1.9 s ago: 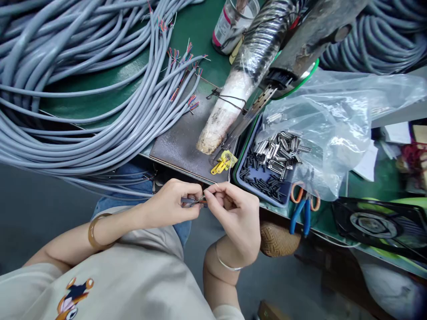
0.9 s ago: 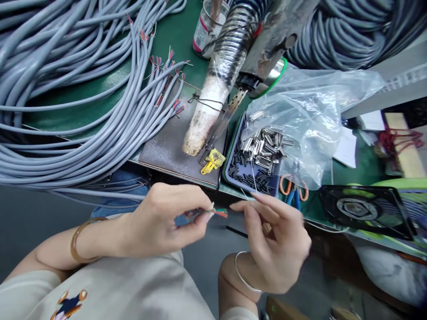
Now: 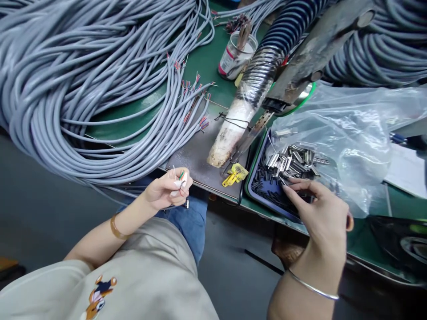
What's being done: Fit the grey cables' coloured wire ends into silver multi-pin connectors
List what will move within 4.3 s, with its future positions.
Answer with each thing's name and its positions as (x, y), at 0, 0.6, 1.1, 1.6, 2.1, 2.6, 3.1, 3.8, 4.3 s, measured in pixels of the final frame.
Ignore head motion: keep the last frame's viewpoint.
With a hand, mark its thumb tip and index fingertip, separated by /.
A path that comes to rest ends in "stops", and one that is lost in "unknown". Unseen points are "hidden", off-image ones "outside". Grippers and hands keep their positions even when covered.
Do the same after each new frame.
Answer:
grey cable with coloured wire ends: (177, 183) (172, 181) (206, 191) (204, 189) (205, 184) (207, 192) (203, 184) stops
silver multi-pin connector: hidden hidden (329, 204) (235, 193) (227, 185) (221, 185) (225, 185) (228, 181) (229, 180)
thin solder wire: (284, 168) (271, 154) (299, 173) (244, 173) hidden hidden hidden hidden hidden
left hand: (185, 185)/(176, 187) (179, 185)/(167, 185) (226, 201)/(209, 195) (230, 196)/(209, 193) (227, 192)/(210, 189) (227, 200)/(208, 198) (222, 186)/(212, 186) (220, 181)/(214, 183) (219, 180)/(213, 183)
right hand: (286, 183)/(290, 190) (284, 187)/(288, 193) (327, 204)/(334, 214) (237, 202)/(239, 204) (226, 196)/(225, 196) (225, 198)/(223, 200) (226, 196)/(228, 200) (225, 189)/(225, 192) (226, 188)/(227, 190)

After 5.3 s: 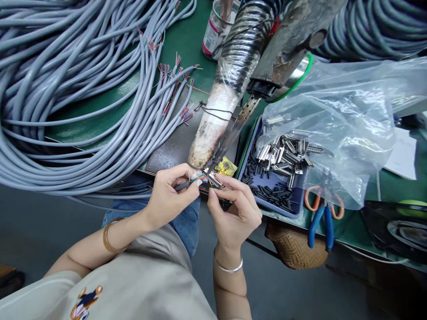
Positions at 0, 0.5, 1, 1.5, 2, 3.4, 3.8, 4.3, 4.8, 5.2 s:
left hand: (203, 183)/(194, 187) (203, 182)/(195, 187) (203, 186)/(196, 187) (202, 184)/(199, 186) (202, 184)/(196, 185) (208, 184)/(196, 185) (211, 182)/(195, 184) (213, 182)/(196, 185) (208, 184)/(196, 185) (207, 184)/(196, 186)

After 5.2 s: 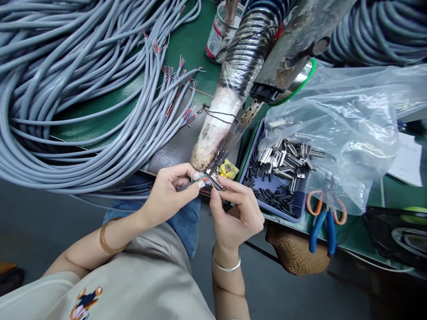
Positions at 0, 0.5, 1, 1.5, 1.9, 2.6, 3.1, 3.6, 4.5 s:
silver multi-pin connector: (214, 181) (214, 181) (214, 181) (212, 179) (214, 180) (214, 180) (212, 181) (212, 181) (205, 185)
right hand: (211, 188)/(214, 194) (212, 186)/(214, 194) (211, 188)/(215, 195) (211, 185)/(212, 191) (210, 186)/(213, 192) (209, 184)/(212, 191) (209, 184)/(212, 192) (208, 185)/(212, 194) (242, 205)/(251, 205)

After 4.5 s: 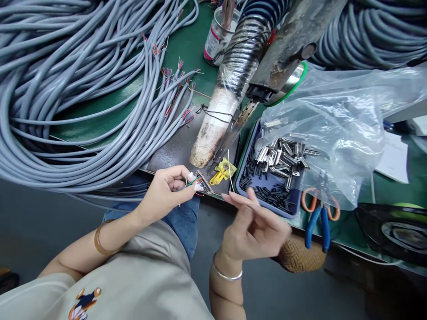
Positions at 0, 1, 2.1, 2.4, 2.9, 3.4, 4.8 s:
grey cable with coloured wire ends: (185, 186) (187, 182) (186, 183) (185, 183) (186, 186) (183, 196) (183, 192)
silver multi-pin connector: (204, 182) (210, 177) (209, 177) (208, 178) (207, 181) (205, 192) (206, 180)
thin solder wire: (230, 171) (228, 162) (228, 160) (226, 164) (228, 162) hidden (230, 165)
left hand: (206, 188)/(192, 187) (204, 177)/(194, 183) (203, 177)/(195, 184) (203, 177)/(194, 184) (204, 189)/(195, 182) (201, 203)/(195, 197) (201, 191)/(197, 191)
right hand: (240, 201)/(249, 201) (209, 186)/(211, 192) (206, 184)/(209, 189) (203, 186)/(205, 192) (209, 191)/(211, 198) unknown

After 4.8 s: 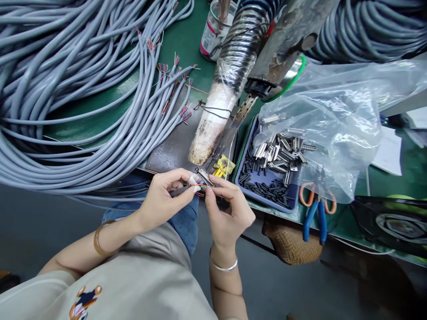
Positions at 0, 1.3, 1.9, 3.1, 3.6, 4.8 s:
grey cable with coloured wire ends: (183, 190) (183, 184) stops
left hand: (200, 189)/(196, 189) (203, 182)/(194, 182) (200, 177)/(194, 183) (198, 176)/(195, 181) (197, 177)/(195, 181) (203, 181)/(194, 181)
right hand: (207, 187)/(208, 191) (207, 185)/(209, 192) (207, 182)/(211, 192) (205, 185)/(208, 196) (206, 180)/(208, 187) (233, 199)/(244, 197)

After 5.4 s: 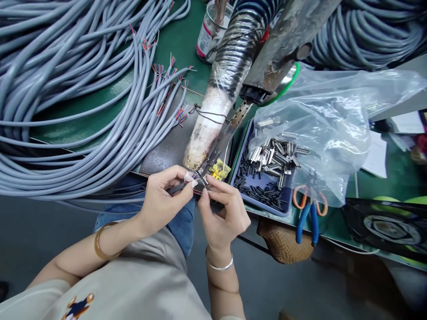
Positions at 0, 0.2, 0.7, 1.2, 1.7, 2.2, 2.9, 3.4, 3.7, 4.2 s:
grey cable with coloured wire ends: (178, 188) (179, 185) (179, 186) (177, 195) (175, 196) (179, 186) stops
silver multi-pin connector: (202, 179) (202, 178) (200, 179) (201, 195) (195, 186) (201, 180) stops
thin solder wire: (225, 162) (226, 160) (224, 158) (241, 169) hidden hidden (225, 163) (225, 160) (225, 158) (219, 166)
left hand: (194, 183)/(191, 187) (195, 181)/(191, 186) (195, 185)/(191, 186) (182, 204)/(179, 201) (191, 200)/(181, 196) (196, 183)/(189, 187) (195, 182)/(189, 186) (195, 182)/(189, 186) (195, 180)/(189, 185) (203, 188)/(189, 187)
right hand: (203, 188)/(205, 196) (203, 186)/(204, 193) (200, 189)/(202, 195) (251, 216)/(272, 218) (198, 200)/(200, 205) (203, 190)/(204, 198) (202, 191)/(203, 199) (204, 188)/(205, 195) (202, 185)/(204, 189) (209, 196)/(211, 199)

